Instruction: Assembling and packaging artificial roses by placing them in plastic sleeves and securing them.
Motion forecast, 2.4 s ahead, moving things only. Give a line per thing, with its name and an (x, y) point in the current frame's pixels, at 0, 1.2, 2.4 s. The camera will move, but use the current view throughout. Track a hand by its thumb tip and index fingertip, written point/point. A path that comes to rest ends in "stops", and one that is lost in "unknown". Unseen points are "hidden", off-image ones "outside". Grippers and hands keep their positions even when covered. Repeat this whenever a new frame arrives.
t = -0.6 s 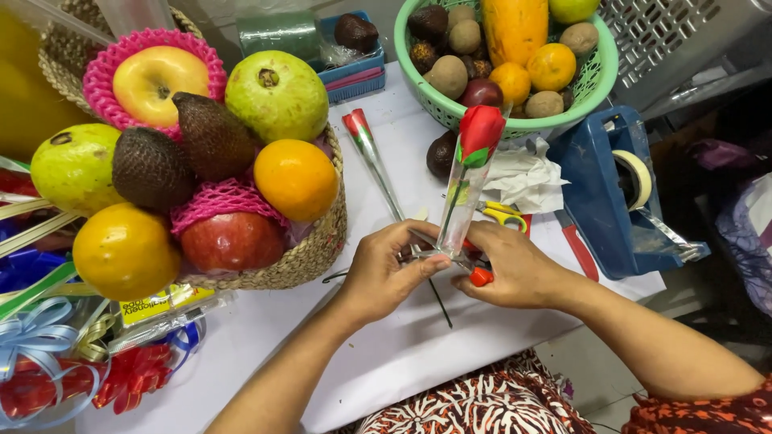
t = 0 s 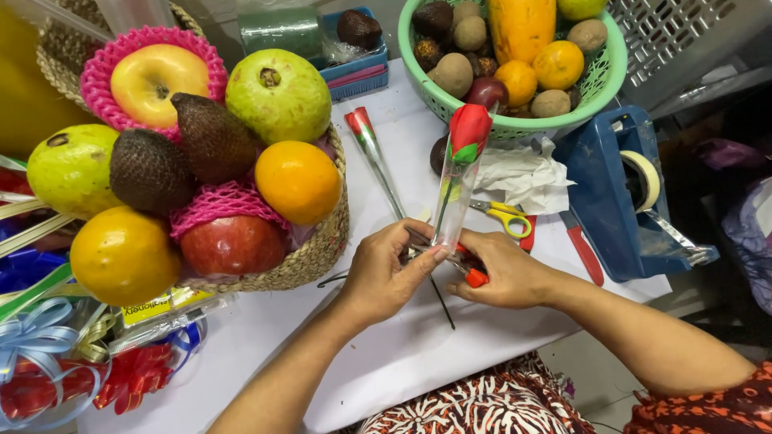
red artificial rose in wide clear sleeve: (458, 176) (427, 179) (427, 179)
red-handled scissors: (462, 264) (509, 222) (505, 207)
thin dark stem piece with tape: (334, 278) (313, 318) (359, 288)
left hand: (440, 253)/(433, 243) (418, 248)/(425, 228) (469, 241)/(447, 224)
right hand: (447, 289)/(456, 262) (488, 251)/(475, 232) (480, 210)/(525, 171)

